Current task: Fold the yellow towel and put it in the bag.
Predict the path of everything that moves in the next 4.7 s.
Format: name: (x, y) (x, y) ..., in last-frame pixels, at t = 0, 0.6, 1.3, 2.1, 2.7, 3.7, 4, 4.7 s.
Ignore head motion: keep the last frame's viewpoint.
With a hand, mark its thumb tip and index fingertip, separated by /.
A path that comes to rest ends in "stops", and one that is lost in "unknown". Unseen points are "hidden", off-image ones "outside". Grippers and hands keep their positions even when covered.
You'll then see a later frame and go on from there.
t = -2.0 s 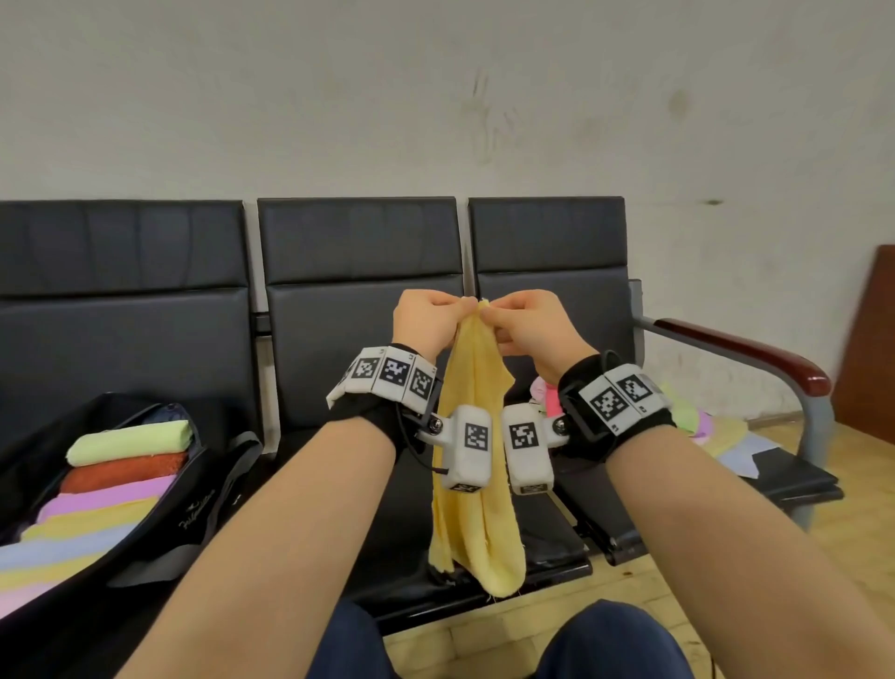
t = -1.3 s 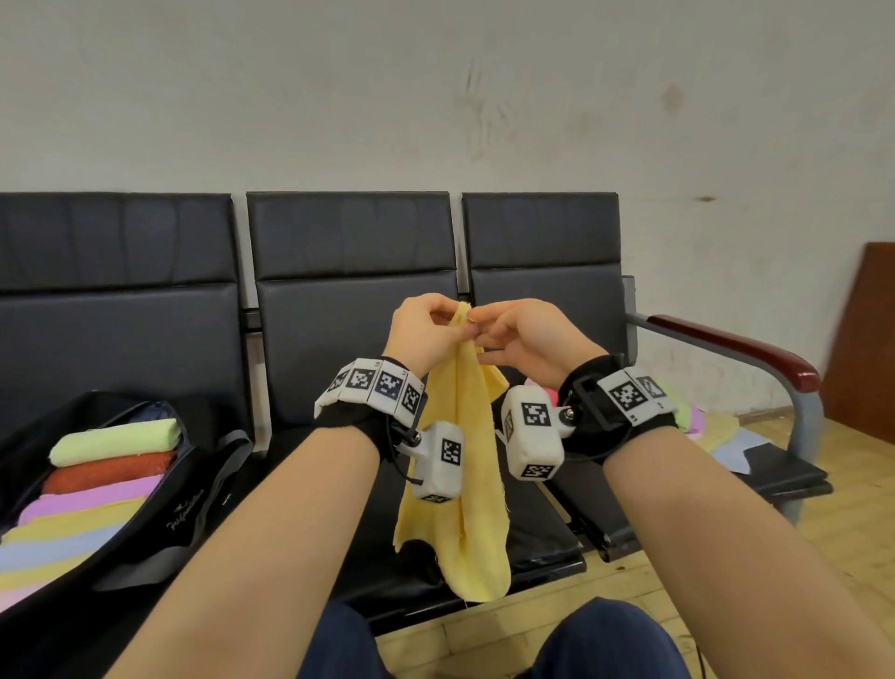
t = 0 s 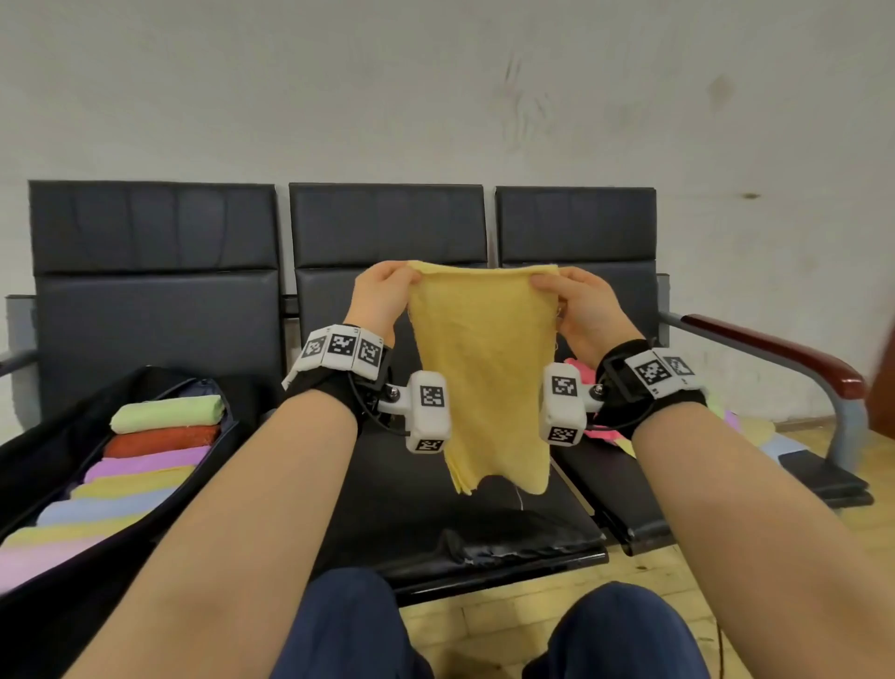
yellow towel: (485, 371) (469, 459) (431, 424) (429, 465) (432, 469) (433, 470) (438, 483) (437, 483)
left hand: (413, 274)/(422, 270) (409, 281)/(417, 289) (396, 441)/(401, 433) (400, 514)/(398, 514) (404, 513)/(396, 520) (409, 507)/(412, 505) (416, 515)/(417, 515) (424, 542)/(423, 518)
right hand: (531, 281)/(535, 281) (517, 288)/(527, 289) (476, 443)/(479, 434) (474, 505)/(481, 502) (485, 501)/(487, 502) (483, 496)/(475, 494) (486, 495)/(483, 504) (488, 516)/(476, 507)

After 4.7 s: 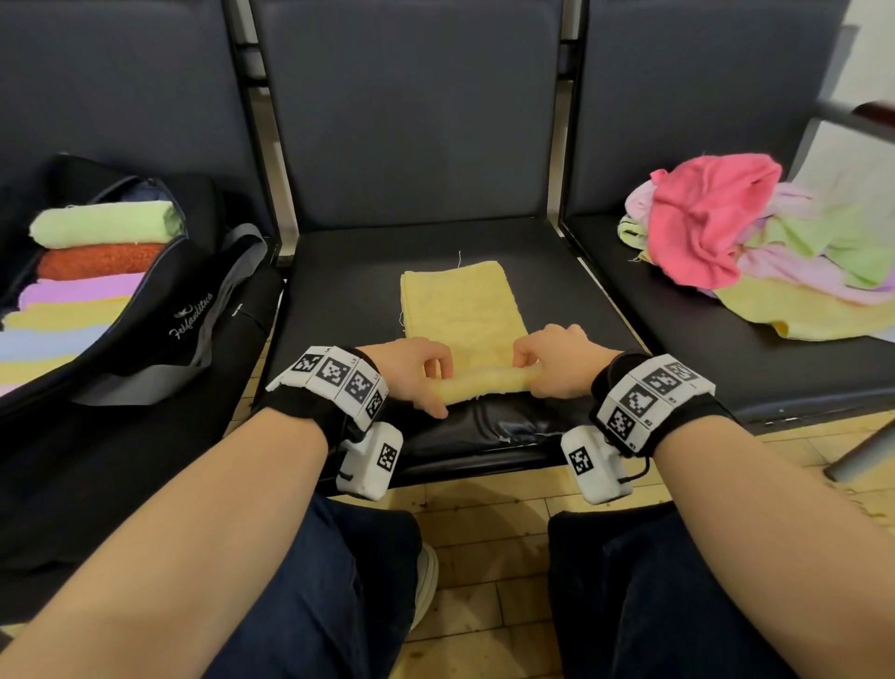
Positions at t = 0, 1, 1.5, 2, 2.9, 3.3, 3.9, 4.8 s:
yellow towel: (467, 339) (468, 351) (466, 351) (475, 361) (475, 359) (475, 368) (477, 375) (476, 365)
left hand: (447, 412)/(447, 381) (431, 370)/(444, 360) (443, 401)/(442, 373) (433, 365)/(444, 355) (430, 402)/(438, 360) (422, 365)/(431, 342) (421, 353)/(436, 348) (430, 353)/(443, 344)
right hand: (533, 385)/(518, 372) (516, 356)/(508, 353) (522, 396)/(511, 373) (525, 344)/(524, 361) (530, 383)/(505, 360) (527, 353)/(507, 344) (522, 353)/(518, 345) (518, 358)/(503, 339)

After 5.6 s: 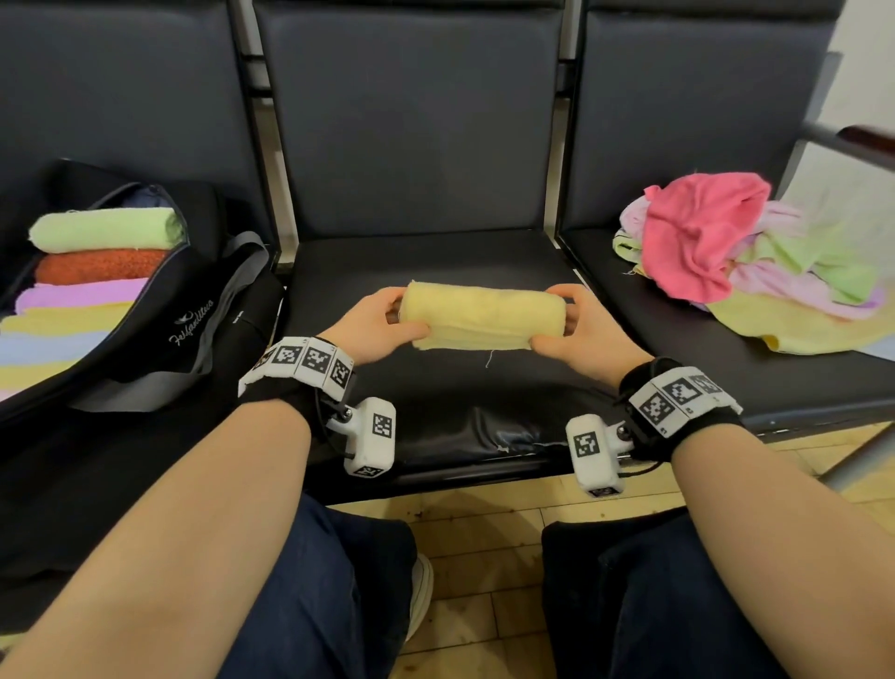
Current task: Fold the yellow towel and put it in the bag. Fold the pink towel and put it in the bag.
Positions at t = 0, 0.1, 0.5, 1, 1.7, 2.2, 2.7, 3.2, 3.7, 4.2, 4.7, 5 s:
yellow towel: (482, 316) (482, 318) (471, 314) (419, 258) (193, 208) (137, 257) (151, 275) (148, 273) (106, 267) stops
left hand: (427, 331)/(417, 296) (425, 335)/(420, 301) (417, 313)/(409, 291) (341, 234)/(333, 234) (29, 151)/(48, 185) unknown
right hand: (530, 346)/(543, 295) (529, 342)/(548, 285) (520, 337)/(520, 297) (493, 249)/(484, 242) (183, 174)/(199, 175) (123, 235)/(147, 234) (146, 257)/(152, 246) (125, 242)/(144, 236) (184, 150)/(216, 152) (583, 173)/(589, 174) (802, 251)/(795, 246) (787, 260)/(790, 253)

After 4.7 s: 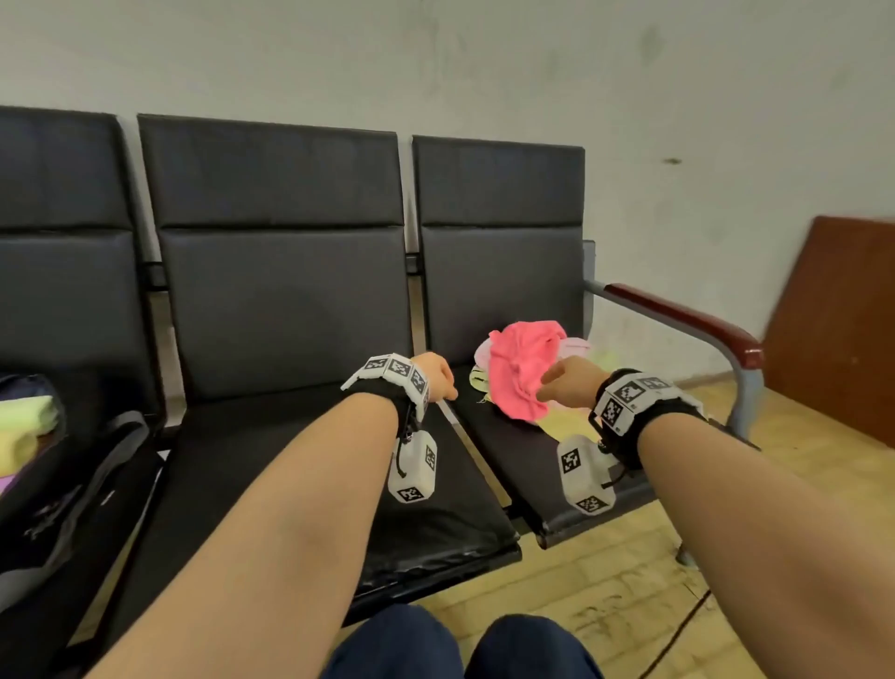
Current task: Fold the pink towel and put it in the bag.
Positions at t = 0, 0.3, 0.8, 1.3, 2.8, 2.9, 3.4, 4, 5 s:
bright pink towel: (522, 367) (522, 367) (526, 362) (513, 339) (396, 463) (401, 467) (373, 464) (373, 472) (366, 477)
left hand: (455, 393)/(451, 386) (490, 378)/(482, 369) (536, 380)/(517, 376) (497, 316)/(501, 316) (387, 400)/(385, 431) (398, 439)/(388, 440) (317, 396)/(323, 397) (332, 430)/(334, 432) (360, 425)/(362, 424)
right hand: (544, 389)/(547, 383) (559, 387)/(565, 381) (551, 373)/(540, 346) (543, 314)/(534, 312) (422, 408)/(425, 432) (429, 409)/(435, 431) (407, 428)/(409, 433) (409, 435)/(397, 427) (369, 445)/(372, 444)

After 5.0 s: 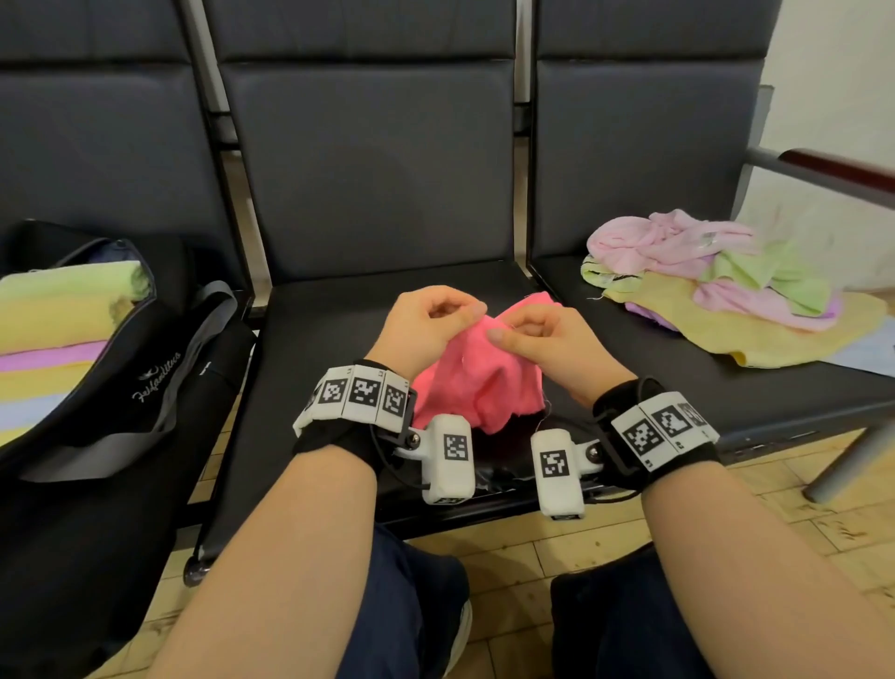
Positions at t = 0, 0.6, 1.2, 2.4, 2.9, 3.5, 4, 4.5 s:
bright pink towel: (482, 372) (459, 352) (468, 367) (476, 366) (470, 352) (446, 354) (453, 358) (474, 369)
left hand: (482, 308)/(484, 306) (358, 245)/(367, 247) (468, 308)/(464, 291) (442, 310)/(434, 284) (428, 281)/(433, 287) (369, 264)/(371, 248) (368, 273)/(375, 262) (460, 307)/(460, 305)
right hand: (491, 334)/(491, 334) (529, 367)/(526, 367) (487, 313)/(492, 313) (517, 314)/(519, 312) (511, 328)/(506, 328) (518, 337)/(497, 322) (501, 299)/(490, 301) (466, 312)/(467, 320)

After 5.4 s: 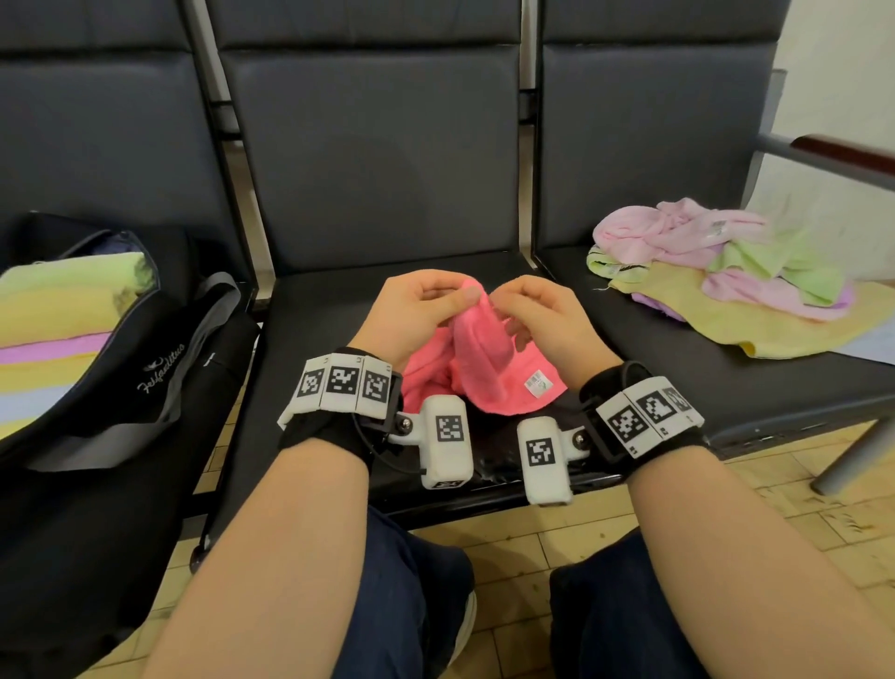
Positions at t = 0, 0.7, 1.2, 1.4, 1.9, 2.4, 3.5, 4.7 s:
bright pink towel: (478, 358) (460, 359) (472, 331) (474, 326) (472, 343) (473, 344) (472, 347) (477, 340)
left hand: (476, 294)/(483, 291) (446, 298)/(452, 287) (414, 261)/(418, 250) (382, 247)/(384, 238) (349, 243)/(348, 236) (329, 251)/(330, 247) (315, 259)/(316, 255) (311, 253)/(310, 251)
right hand: (490, 299)/(486, 302) (475, 322)/(468, 315) (555, 293)/(557, 297) (591, 292)/(594, 299) (592, 322)/(586, 316) (616, 314)/(599, 313) (631, 319)/(616, 313) (650, 275)/(654, 272)

